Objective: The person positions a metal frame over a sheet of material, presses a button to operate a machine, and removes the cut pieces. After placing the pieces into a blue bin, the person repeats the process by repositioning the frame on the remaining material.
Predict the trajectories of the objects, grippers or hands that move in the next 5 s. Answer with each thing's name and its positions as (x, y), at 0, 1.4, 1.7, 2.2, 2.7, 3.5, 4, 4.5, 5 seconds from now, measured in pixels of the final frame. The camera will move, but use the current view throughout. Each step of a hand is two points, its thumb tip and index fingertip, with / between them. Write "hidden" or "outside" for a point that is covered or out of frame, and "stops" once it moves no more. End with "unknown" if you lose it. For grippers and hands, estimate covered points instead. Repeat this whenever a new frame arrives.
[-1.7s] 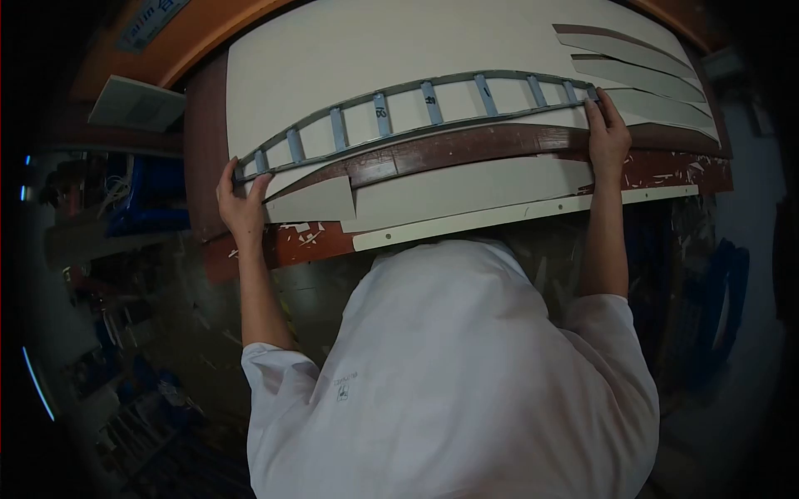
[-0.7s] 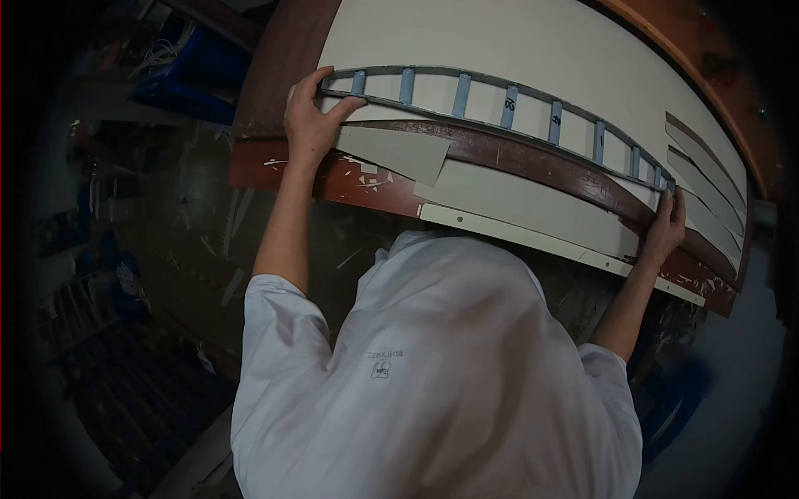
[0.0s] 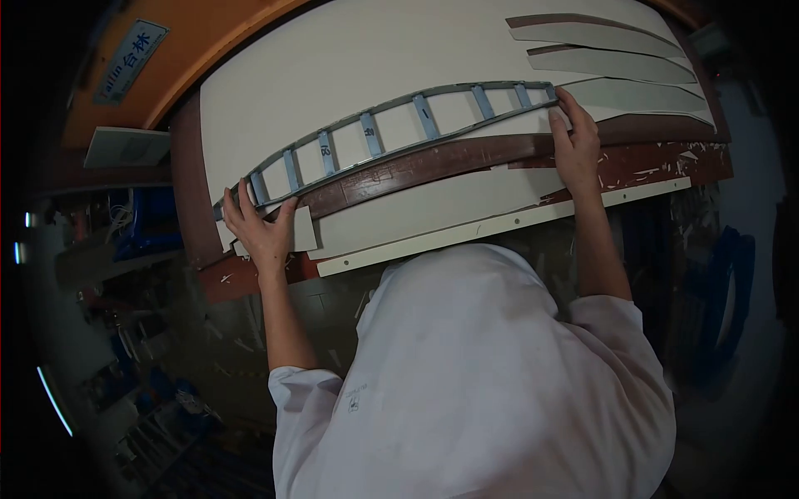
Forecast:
ladder-shaped metal cutting die: (378, 132) (401, 125) (392, 127) (368, 134) (366, 133) (369, 131) (367, 129) (359, 139) (366, 127)
red-brown sliding press table: (431, 165) (431, 165) (431, 165) (431, 165) (431, 165) (441, 136) (426, 127) (399, 122) (419, 140)
left hand: (293, 201)/(243, 181) (275, 203)/(246, 195) (279, 205)/(249, 192) (288, 197)/(248, 196) (288, 195)/(246, 194) (291, 196)/(249, 197) (291, 196)/(235, 190) (294, 221)/(239, 219) (303, 192)/(247, 193)
right hand: (554, 113)/(558, 91) (570, 122)/(567, 96) (563, 117)/(561, 98) (558, 111)/(555, 95) (558, 109)/(559, 91) (552, 172)/(553, 164) (556, 175)/(554, 174) (550, 182)/(550, 183) (550, 191)/(552, 189)

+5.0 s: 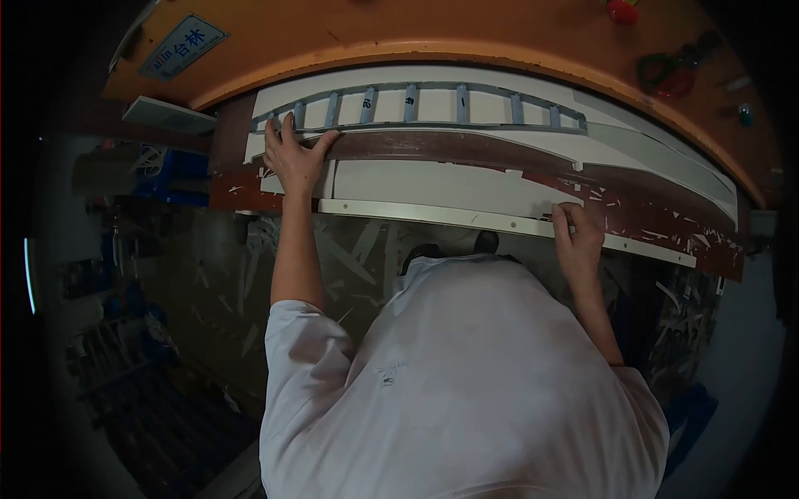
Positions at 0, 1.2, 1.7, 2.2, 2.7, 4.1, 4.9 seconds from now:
ladder-shaped metal cutting die: (412, 104) (407, 103) (410, 103) (415, 104) (387, 114) hidden hidden
red-brown sliding press table: (456, 147) (455, 158) (455, 158) (455, 158) (482, 166) (535, 152) (491, 262)
left hand: (336, 134)/(289, 116) (338, 134)/(291, 117) (337, 135)/(289, 117) (334, 136)/(287, 117) (326, 134)/(272, 118) (394, 193)/(380, 199) (410, 205)/(389, 206)
right hand: (556, 208)/(558, 209) (574, 153)/(587, 126) (574, 152)/(587, 126) (569, 152)/(587, 125) (585, 201)/(597, 193) (747, 237)/(765, 246) (579, 229)/(582, 221)

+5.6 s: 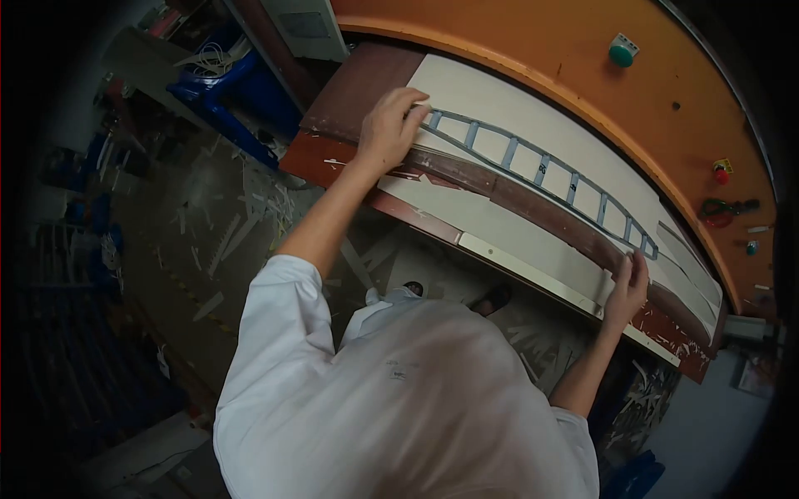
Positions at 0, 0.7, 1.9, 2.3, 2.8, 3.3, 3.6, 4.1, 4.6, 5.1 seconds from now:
ladder-shaped metal cutting die: (541, 170) (531, 148) hidden hidden (752, 320) (761, 326) hidden outside outside outside
red-brown sliding press table: (524, 203) (686, 255) stops
stack of long white cut strips: hidden hidden hidden hidden (708, 235) (587, 89) (747, 380) (697, 482) outside outside
left hand: (425, 111)/(422, 98) (434, 77)/(430, 58) unknown
right hand: (626, 260)/(633, 251) (444, 134)/(459, 102) unknown

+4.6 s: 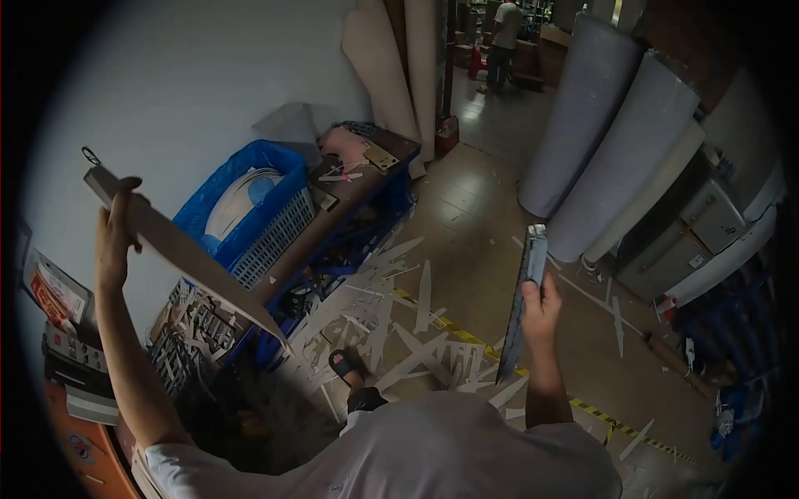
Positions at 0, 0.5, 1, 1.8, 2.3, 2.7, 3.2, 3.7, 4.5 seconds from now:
ladder-shaped metal cutting die: (526, 299) (402, 244) (398, 248) (358, 200) (252, 176) (247, 238) (231, 384) outside hidden
stack of long white cut strips: (187, 256) (201, 125) (231, 139) (234, 217) (236, 208) (236, 208) hidden hidden hidden
left hand: (122, 192)/(137, 188) (164, 94)/(172, 96) (183, 88)/(188, 89) (191, 229)/(193, 232) (267, 242)/(249, 211) (309, 258)/(280, 246) (294, 377)/(247, 386) outside outside
right hand: (524, 284)/(531, 258) (428, 203)/(435, 202) (422, 199)/(447, 197) (367, 155)/(375, 152) (247, 186)/(248, 168) (249, 236)/(235, 203) (284, 371)/(252, 355) outside unknown

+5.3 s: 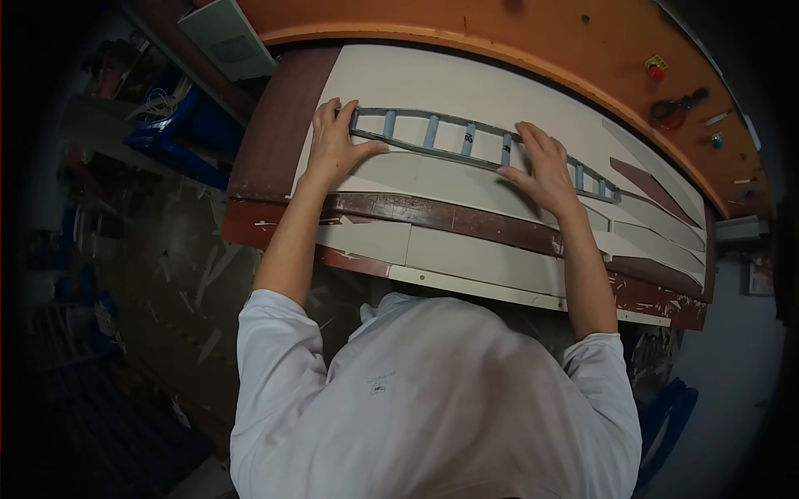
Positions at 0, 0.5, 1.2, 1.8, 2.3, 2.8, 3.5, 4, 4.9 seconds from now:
ladder-shaped metal cutting die: (481, 142) (506, 150) (509, 149) (531, 154) (469, 144) (506, 148) (474, 141) (471, 138) (502, 147)
single tapered pale strip: (659, 225) (659, 225) (659, 225) (659, 225) (683, 215) (661, 222) stops
left hand: (384, 149)/(353, 103) (382, 144)/(349, 100) (377, 144)/(348, 104) (358, 141)/(342, 105) (356, 141)/(341, 105) (373, 145)/(344, 103) (373, 143)/(336, 108) (375, 146)/(337, 109) (367, 141)/(340, 106)
right hand: (505, 166)/(524, 126) (622, 211)/(629, 201) (620, 207)/(620, 195) (621, 214)/(629, 197) (632, 218)/(636, 204) (617, 208)/(621, 193) stops

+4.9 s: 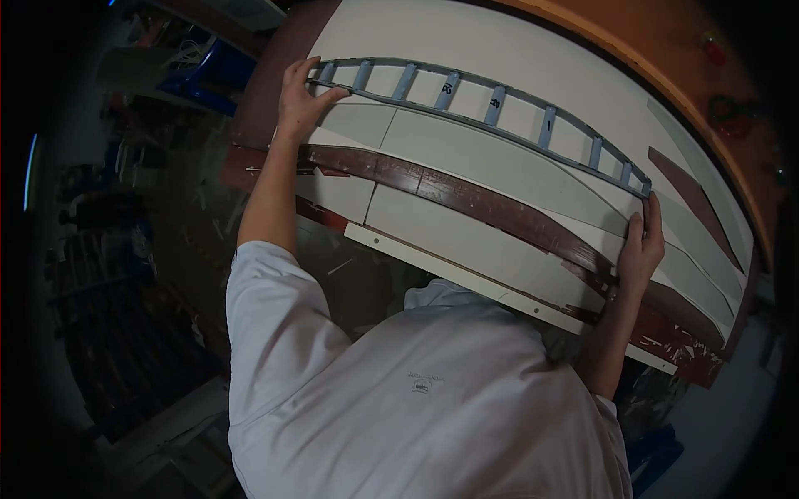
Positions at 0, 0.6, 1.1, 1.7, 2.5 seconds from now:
ladder-shaped metal cutting die: (493, 105) (495, 104) (463, 96) (456, 98) (471, 135)
red-brown sliding press table: (499, 210) (499, 210) (499, 210) (498, 222) (516, 161)
left hand: (344, 92)/(317, 58) (345, 92)/(318, 59) (329, 88)/(314, 57) (324, 89)/(312, 58) (403, 232)/(387, 232)
right hand: (638, 215)/(652, 192) (639, 216)/(651, 193) (671, 292)/(686, 281) (626, 321)/(629, 318) (628, 305)/(626, 299)

